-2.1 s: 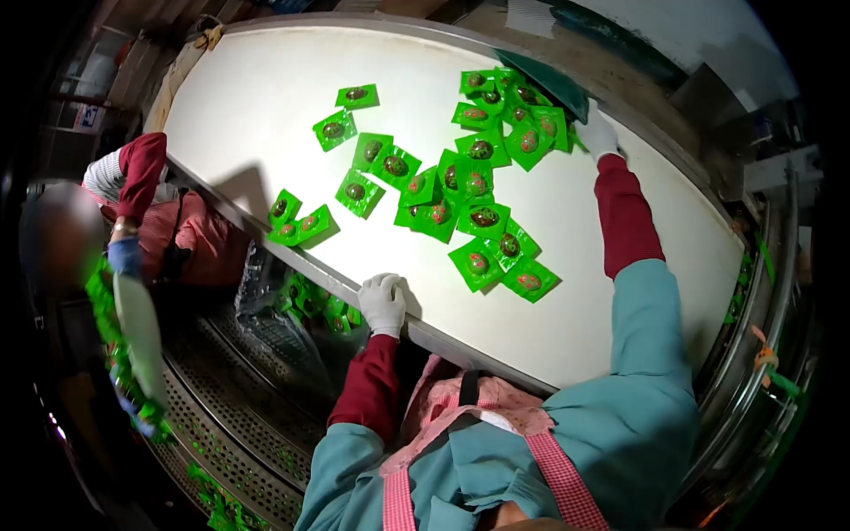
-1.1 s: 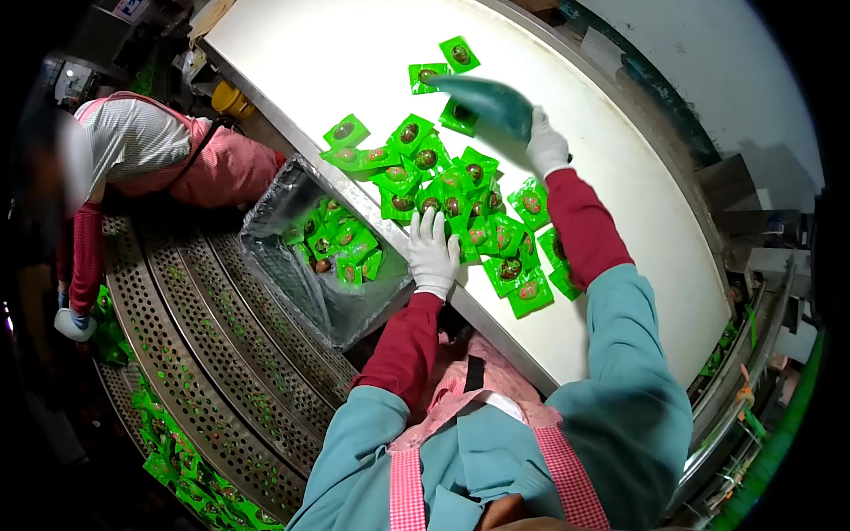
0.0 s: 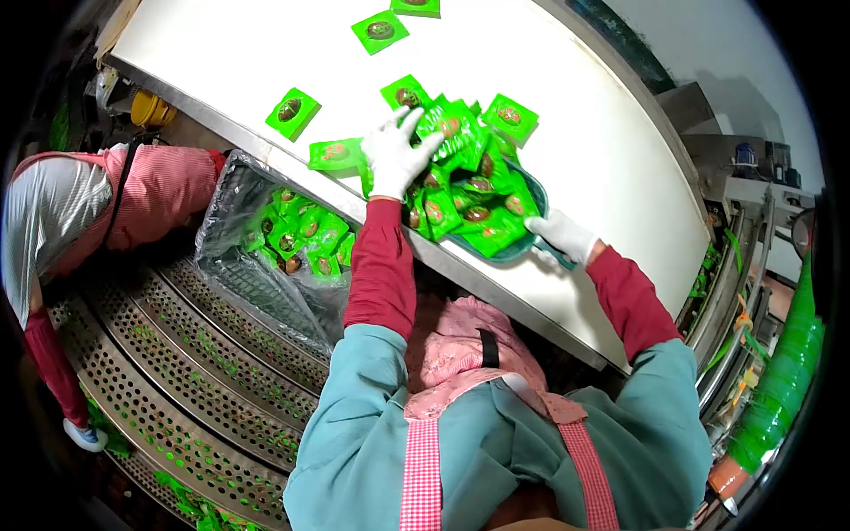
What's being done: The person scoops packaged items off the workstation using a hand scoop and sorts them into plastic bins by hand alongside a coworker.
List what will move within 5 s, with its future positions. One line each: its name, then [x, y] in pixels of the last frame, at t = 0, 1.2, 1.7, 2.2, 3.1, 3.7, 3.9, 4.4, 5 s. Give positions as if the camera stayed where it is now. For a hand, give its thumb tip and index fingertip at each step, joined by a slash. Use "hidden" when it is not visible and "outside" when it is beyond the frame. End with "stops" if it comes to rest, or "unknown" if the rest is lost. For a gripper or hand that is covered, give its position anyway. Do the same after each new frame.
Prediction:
dark green hand scoop: [502, 219] [588, 257] [478, 487] outside [220, 484] [480, 276] [467, 279] [487, 278] [537, 237]
bunch of green snack packets: [467, 175] [566, 219] [338, 375] [98, 443] hidden hidden hidden hidden hidden
left hand: [436, 136]/[414, 110] [576, 174]/[560, 158] [339, 491]/[251, 401] unknown
right hand: [533, 225]/[537, 240] [596, 262]/[588, 275] [522, 477]/[521, 464] outside [330, 479]/[299, 472] [513, 338]/[528, 341] [518, 342]/[531, 328] [526, 338]/[537, 332] [561, 299]/[559, 284]

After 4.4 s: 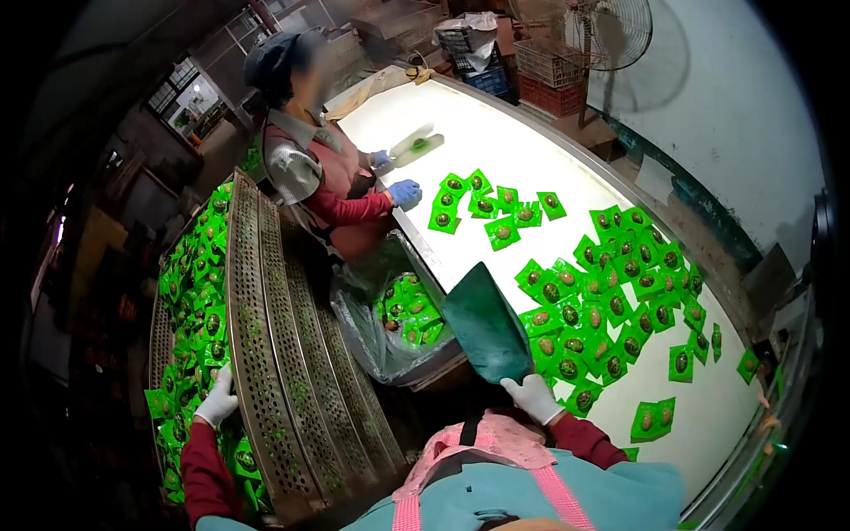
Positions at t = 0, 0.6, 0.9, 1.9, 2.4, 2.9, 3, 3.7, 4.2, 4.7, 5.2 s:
dark green hand scoop: [487, 325] [525, 305] [571, 301] [584, 338] [541, 247] [738, 385] [718, 352] [720, 315] [615, 230] [521, 299] [599, 346]
bunch of green snack packets: [611, 299] [611, 299] [611, 299] [611, 299] [611, 299] [611, 299] [611, 299] [611, 299] [570, 282] [512, 305] [528, 308]
left hand: [247, 395]/[236, 360] [271, 339]/[252, 300] [402, 327]/[418, 305] [539, 375]/[548, 362] [483, 276]/[492, 263] [518, 341]/[529, 332] [519, 341]/[529, 332] [525, 342]/[536, 333] [523, 341]/[534, 331] [517, 347]/[520, 340] [521, 343]/[522, 339]
right hand: [503, 383]/[519, 396] [537, 359]/[544, 355] [554, 361]/[564, 355] [557, 384]/[578, 394] [550, 311]/[559, 308] [713, 412]/[716, 420] [698, 397]/[710, 397] [706, 348]/[705, 363] [634, 271]/[641, 277] [558, 344]/[564, 336] [578, 406]/[585, 396]

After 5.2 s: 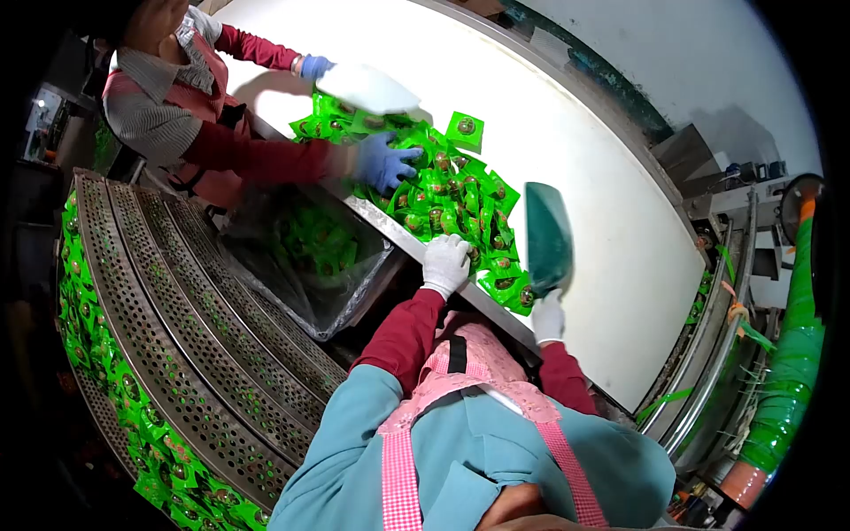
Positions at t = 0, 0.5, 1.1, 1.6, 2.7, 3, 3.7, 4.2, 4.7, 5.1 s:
dark green hand scoop: [547, 236] [513, 227] [518, 226] [517, 227] [451, 194] [509, 98] [416, 141] [583, 219] [460, 213] [445, 211]
bunch of green snack packets: [465, 212] [452, 199] [452, 192] [452, 192] [428, 162] [429, 169] [427, 183] [435, 187] [427, 164] [430, 158]
left hand: [467, 256]/[466, 251] [467, 257]/[466, 251] [466, 259]/[465, 254] [466, 259]/[465, 253] [394, 173]/[384, 161] [392, 175]/[384, 161] [337, 135]/[318, 130] [374, 133]/[362, 119] [392, 138]/[374, 124] [415, 148]/[402, 138]
right hand: [541, 304]/[544, 292] [510, 292]/[522, 282] [509, 287]/[519, 280] [508, 288]/[518, 283] [495, 244]/[509, 220] [506, 152]/[513, 163] [486, 162]/[477, 143] [609, 282]/[609, 282] [480, 228]/[494, 251] [459, 217]/[461, 228]

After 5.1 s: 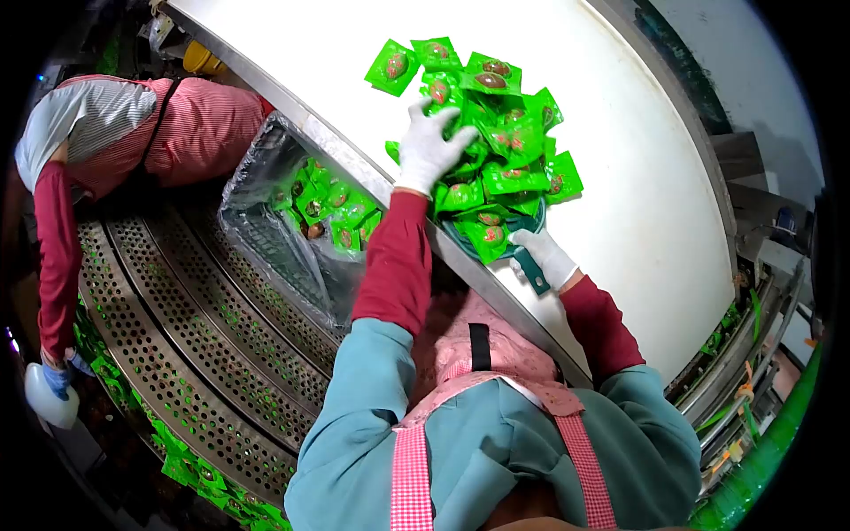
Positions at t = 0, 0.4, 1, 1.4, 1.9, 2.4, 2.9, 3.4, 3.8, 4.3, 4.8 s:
dark green hand scoop: [498, 219] [501, 222] [524, 257] [408, 361] [167, 487] [129, 444] [119, 460] [138, 488] [230, 435] [388, 345] [412, 307]
bunch of green snack packets: [489, 149] [493, 154] [487, 208] [308, 340] [133, 464] [142, 462] [158, 463] hidden hidden hidden hidden
left hand: [470, 133]/[451, 113] [485, 138]/[463, 109] [514, 173]/[475, 133] [237, 344]/[182, 278] [108, 462]/[102, 446] [150, 488]/[146, 477] [236, 515]/[227, 509] [240, 511]/[230, 507] [194, 496]/[177, 487] [197, 427]/[180, 414] [197, 410]/[181, 397]
right hand: [514, 232]/[513, 243] [519, 242]/[514, 247] [538, 279]/[535, 285] [440, 379]/[446, 371] [173, 487]/[191, 488] [142, 449]/[137, 438] [119, 441]/[103, 442] [162, 491]/[140, 467] [296, 456]/[298, 440] [447, 361]/[451, 362] [477, 330]/[471, 327]

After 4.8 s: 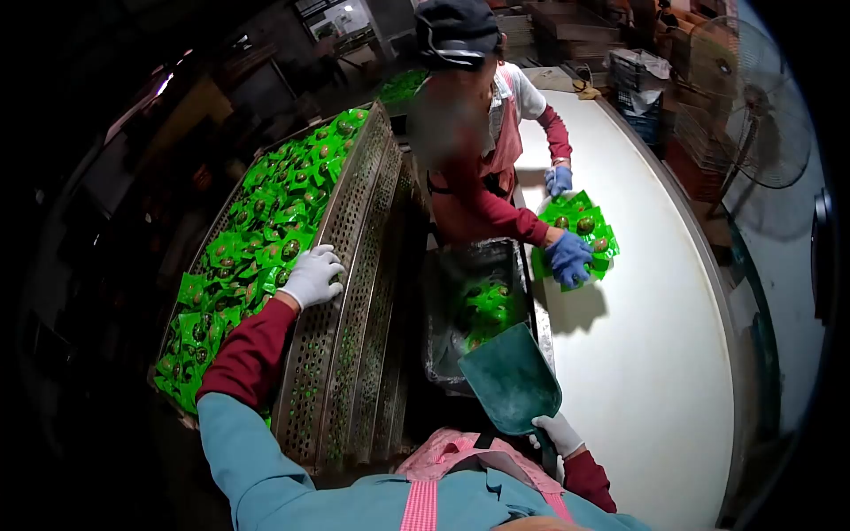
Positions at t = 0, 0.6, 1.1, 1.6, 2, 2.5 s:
dark green hand scoop: [513, 380] [535, 369] [602, 410] stops
left hand: [339, 287]/[340, 271] [458, 323]/[464, 312] [565, 355]/[572, 338] [563, 365]/[570, 347] stops
right hand: [535, 422]/[531, 420] [544, 412]/[541, 415] [576, 445]/[572, 448] stops

